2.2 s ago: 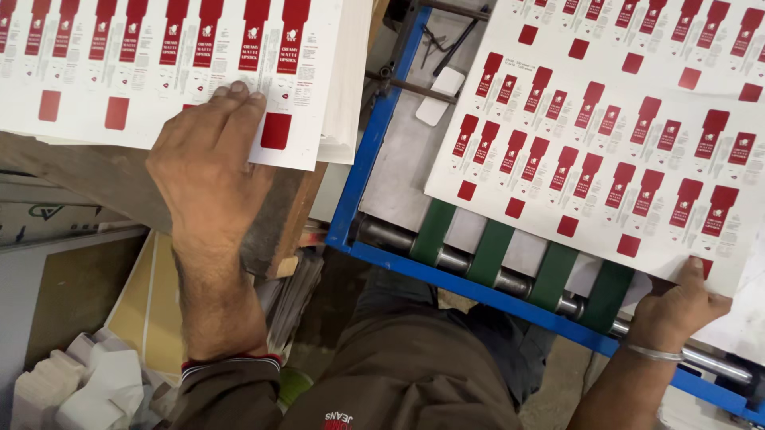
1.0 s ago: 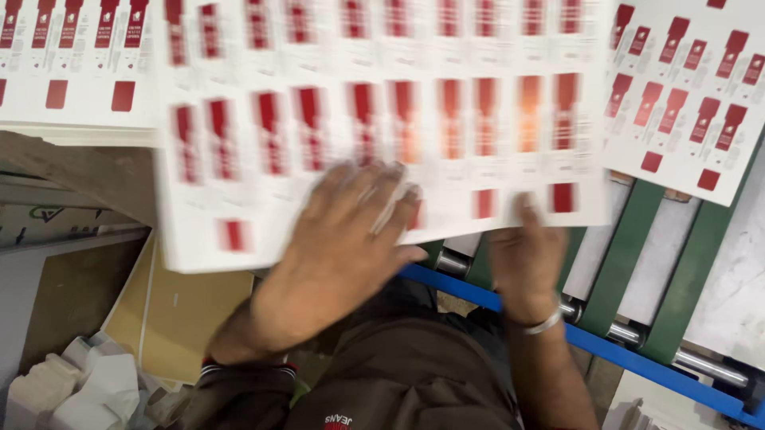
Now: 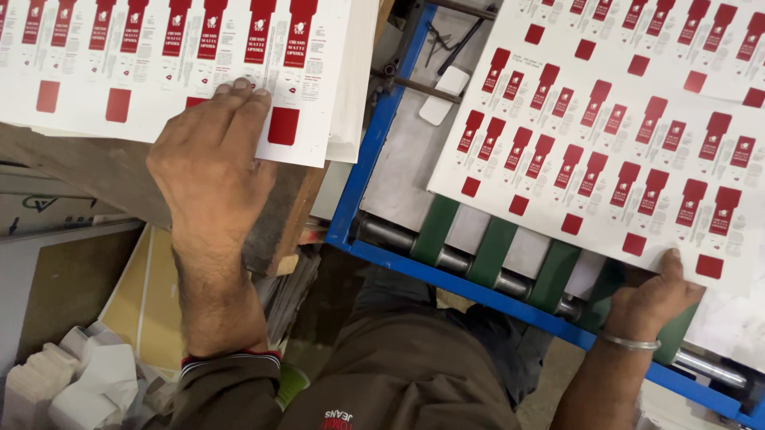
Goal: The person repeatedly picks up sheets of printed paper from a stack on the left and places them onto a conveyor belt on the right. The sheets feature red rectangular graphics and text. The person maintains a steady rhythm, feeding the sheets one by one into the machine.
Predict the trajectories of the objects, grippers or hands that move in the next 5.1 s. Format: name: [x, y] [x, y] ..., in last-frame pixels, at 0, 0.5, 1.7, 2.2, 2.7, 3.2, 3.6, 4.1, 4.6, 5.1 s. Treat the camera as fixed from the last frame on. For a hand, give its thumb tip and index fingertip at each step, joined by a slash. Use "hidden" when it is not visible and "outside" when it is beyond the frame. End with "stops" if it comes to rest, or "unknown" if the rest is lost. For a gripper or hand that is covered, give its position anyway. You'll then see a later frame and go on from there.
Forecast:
white sheet with red print: [607, 165] [653, 24] [653, 24] [653, 24] [653, 24] hidden hidden hidden hidden hidden
white sheet with red print: [158, 66] [153, 69] [401, 96] [626, 156] [627, 131] [659, 14] stops
white sheet with red print: hidden hidden [83, 44] [166, 66] [170, 67] [167, 56] [289, 101] [621, 124] [615, 146] [662, 14]
white sheet with red print: hidden hidden hidden hidden hidden hidden [19, 62] [19, 62] [157, 67] [160, 65]
left hand: [257, 129]/[256, 101] [254, 144]/[251, 100] [456, 260]/[445, 192] [269, 139]/[260, 96] [288, 133]/[274, 99] [244, 129]/[242, 93] [386, 213]/[394, 163] [298, 145]/[253, 88] [271, 139]/[251, 100] [228, 120]/[236, 94]
right hand: [670, 251]/[700, 225] [655, 239]/[653, 228] [537, 179]/[563, 145] [700, 241]/[715, 240] [687, 218]/[689, 201] [607, 188]/[621, 173] [460, 248]/[448, 205] [665, 213]/[686, 191] [669, 230]/[686, 216] [629, 221]/[619, 213]

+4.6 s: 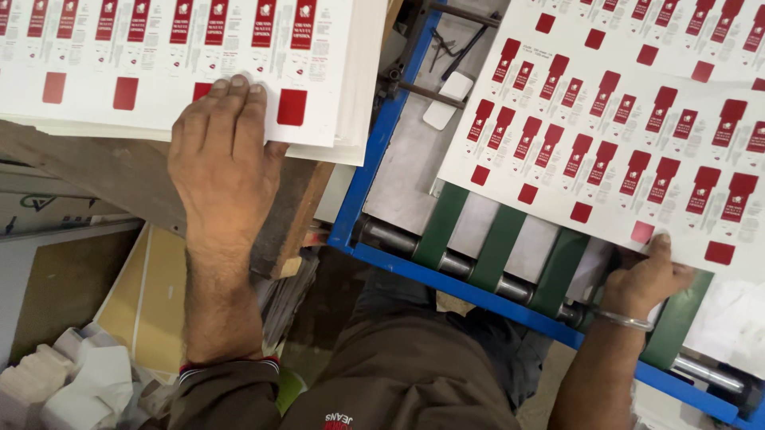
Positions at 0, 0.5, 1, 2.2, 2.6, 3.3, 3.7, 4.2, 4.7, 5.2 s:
white sheet with red print: [616, 149] [665, 20] [665, 20] [665, 20] [665, 20] hidden hidden hidden hidden hidden
white sheet with red print: [165, 60] [170, 58] [393, 111] [614, 148] [655, 46] stops
white sheet with red print: hidden hidden [75, 47] [175, 60] [261, 72] [632, 176] [608, 184] [593, 183] [591, 206] [591, 206]
white sheet with red print: hidden hidden hidden hidden [20, 38] [20, 38] [178, 45] [121, 85] [63, 108] [36, 112]
left hand: [275, 135]/[257, 96] [234, 114]/[243, 89] [439, 243]/[426, 186] [278, 136]/[270, 95] [347, 176]/[359, 133] [306, 115]/[277, 62] [299, 109]/[279, 78] [281, 121]/[271, 90] [277, 131]/[258, 103] [271, 159]/[247, 108]
right hand: [663, 234]/[680, 219] [625, 224]/[616, 216] [549, 185]/[562, 160] [665, 256]/[657, 243] [546, 234]/[543, 200] [692, 269]/[702, 272] [662, 278]/[671, 289] [673, 270]/[667, 258] [607, 325]/[606, 317] [600, 319]/[598, 311]

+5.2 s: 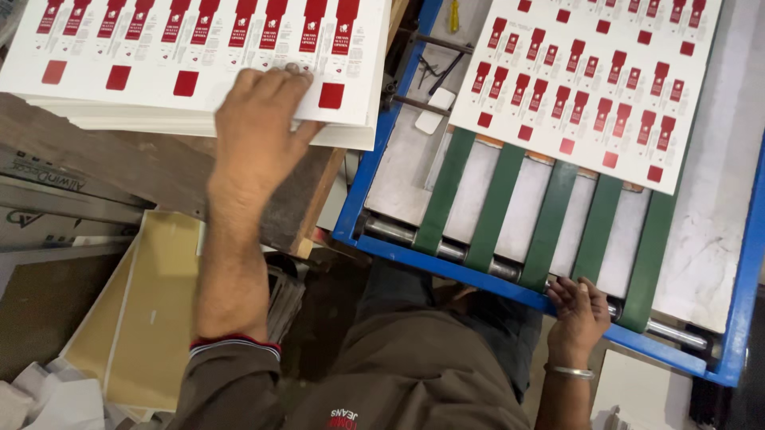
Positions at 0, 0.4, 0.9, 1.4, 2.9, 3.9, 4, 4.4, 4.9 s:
white sheet with red print: [191, 45] [336, 82] [585, 132] [580, 139] [594, 10] [594, 10] [594, 10] hidden hidden
white sheet with red print: hidden [96, 34] [96, 34] [208, 26] [330, 56] [577, 124] [575, 121] [586, 41] [586, 41]
white sheet with red print: hidden hidden hidden hidden [120, 15] [226, 36] [223, 39] [212, 35] [457, 50]
left hand: [317, 125]/[306, 80] [427, 177]/[432, 146] [340, 118]/[309, 61] [324, 88]/[305, 68] [413, 166]/[418, 134] [312, 112]/[314, 86] [309, 116]/[310, 87] [275, 88]/[281, 63] [410, 185]/[393, 128]
right hand: [584, 284]/[581, 279] [503, 215]/[492, 184] [640, 208]/[662, 204] [634, 201]/[648, 189] [476, 183]/[464, 163] [643, 179]/[642, 165] [631, 180]/[628, 168] [555, 171]/[541, 164] [530, 167]/[546, 148]

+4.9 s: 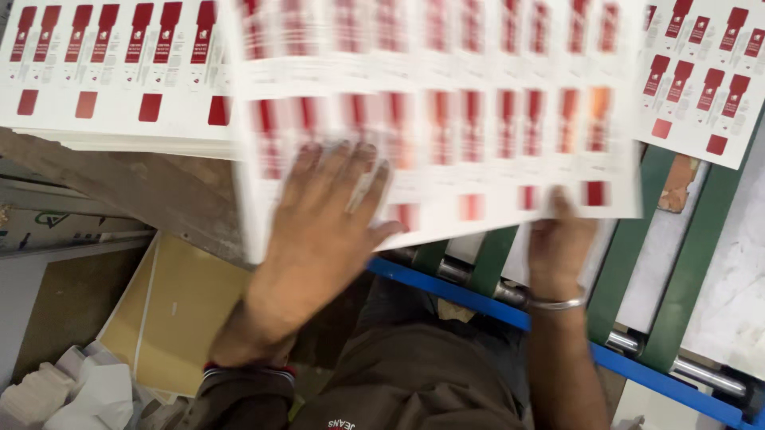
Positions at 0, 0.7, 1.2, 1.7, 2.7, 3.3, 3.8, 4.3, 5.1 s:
white sheet with red print: [430, 119] [603, 148] [622, 102] [622, 102] [622, 102] [622, 102] hidden hidden hidden
white sheet with red print: [114, 66] [174, 73] [166, 69] [361, 115] [594, 152] [635, 21] stops
white sheet with red print: hidden hidden hidden [84, 61] [175, 68] [167, 74] [308, 99] [592, 122] [602, 149]
white sheet with red print: hidden hidden hidden hidden hidden hidden [74, 57] [172, 63] [178, 74]
left hand: [399, 233]/[377, 170] [275, 138]/[277, 109] [238, 116]/[240, 87] [424, 262]/[419, 205] [283, 141]/[272, 103] [268, 148]/[271, 118] [413, 217]/[422, 167] [287, 131]/[284, 94] [273, 160]/[272, 123]
right hand: [553, 191]/[576, 166] [669, 223]/[682, 208] [618, 228]/[607, 221] [505, 203]/[516, 175] [681, 243]/[694, 223] [642, 244]/[639, 238] [452, 228]/[451, 186] [668, 215]/[686, 206] [659, 242]/[651, 227]

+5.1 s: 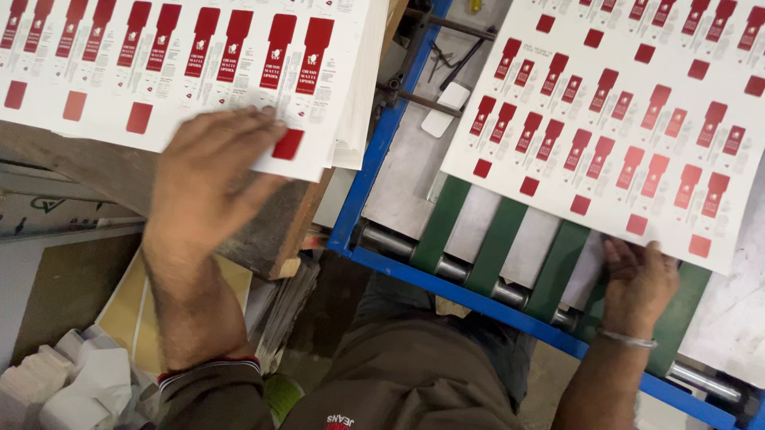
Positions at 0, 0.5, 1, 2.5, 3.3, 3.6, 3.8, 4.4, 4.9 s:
white sheet with red print: [607, 149] [609, 20] [609, 20] [609, 20] hidden hidden hidden hidden hidden
white sheet with red print: [167, 72] [338, 119] [601, 142] [653, 65] stops
white sheet with red print: hidden [57, 64] [163, 66] [332, 119] [602, 196] [594, 186] [594, 174] [619, 126] [630, 99]
white sheet with red print: hidden hidden hidden [36, 72] [173, 55] [174, 59] [164, 61] [151, 38] [163, 38]
left hand: [269, 160]/[268, 123] [446, 237]/[459, 190] [282, 125]/[276, 90] [461, 232]/[471, 181] [298, 110]/[284, 75] [293, 107]/[283, 78] [297, 110]/[281, 79] [282, 114]/[275, 64] [259, 102]/[261, 66]
right hand: [660, 244]/[653, 229] [472, 247]/[485, 201] [660, 233]/[680, 215] [499, 214]/[505, 172] [656, 285]/[668, 281] [660, 265]/[678, 247] [663, 252]/[664, 233] [631, 216]/[672, 201] [605, 142]/[642, 125]

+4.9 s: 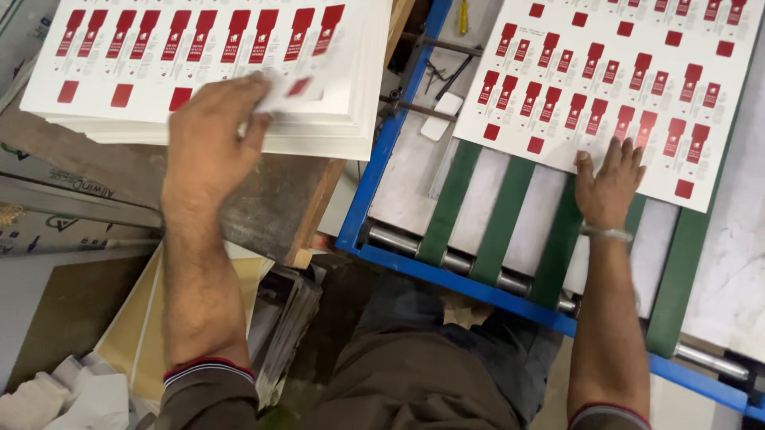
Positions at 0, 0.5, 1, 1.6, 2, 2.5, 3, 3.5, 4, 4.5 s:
white sheet with red print: [595, 110] [613, 34] [613, 34] [613, 34] [613, 34] hidden hidden hidden hidden hidden
white sheet with red print: [191, 57] [407, 112] [595, 172] [587, 146] [611, 33] [611, 33] [611, 33] [611, 33] [611, 33] hidden
white sheet with red print: hidden [158, 57] [200, 50] [202, 60] [317, 83] [594, 125] [583, 181] [578, 152] [600, 53] [600, 53]
white sheet with red print: hidden hidden hidden hidden [106, 53] [106, 53] [206, 60] [207, 63] [345, 97] [583, 143]
left hand: [269, 114]/[272, 82] [440, 238]/[431, 184] [312, 124]/[282, 82] [290, 142]/[283, 106] [416, 195]/[421, 161] [330, 124]/[295, 61] [292, 107]/[299, 85] [296, 137]/[292, 94] [428, 209]/[440, 169] [323, 124]/[291, 68]
right hand: [580, 150]/[611, 134] [533, 180]/[531, 162] [668, 256]/[679, 242] [646, 227]/[634, 222] [505, 225]/[490, 199] [662, 211]/[682, 202] [657, 254]/[673, 248] [643, 238]/[632, 232] [480, 223]/[472, 184] [637, 223]/[648, 211]

